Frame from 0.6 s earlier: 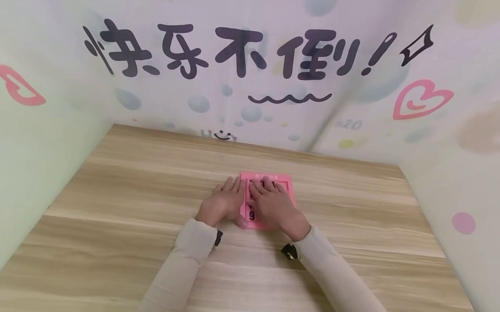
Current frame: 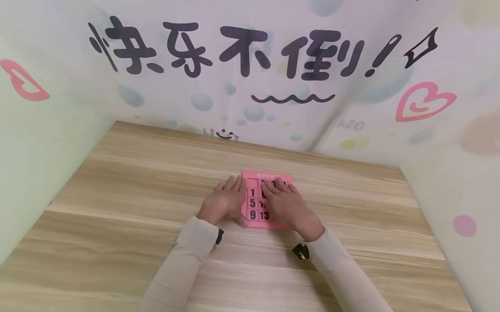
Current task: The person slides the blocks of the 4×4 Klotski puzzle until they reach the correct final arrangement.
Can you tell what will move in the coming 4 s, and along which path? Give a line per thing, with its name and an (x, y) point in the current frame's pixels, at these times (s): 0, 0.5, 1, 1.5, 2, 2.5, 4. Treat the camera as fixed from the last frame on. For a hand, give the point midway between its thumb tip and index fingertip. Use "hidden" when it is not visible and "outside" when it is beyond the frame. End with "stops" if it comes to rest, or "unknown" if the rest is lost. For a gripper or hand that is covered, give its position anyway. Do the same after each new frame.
pink number 5 tile: (252, 203) (252, 203) (252, 200) (253, 193) stops
pink number 9 tile: (253, 214) (253, 214) (253, 211) (253, 204) stops
pink number 13 tile: (264, 215) (264, 215) (264, 215) (264, 215) (264, 215) (264, 215) (252, 215)
pink number 14 tile: (276, 216) (276, 216) (276, 216) (276, 216) (276, 216) (276, 216) (264, 216)
pink number 15 tile: hidden hidden (288, 217) (288, 217) (287, 217) (287, 217) (276, 217)
right hand: (260, 193) (256, 212) (253, 226) (253, 218) (267, 222) (287, 230) (273, 231)

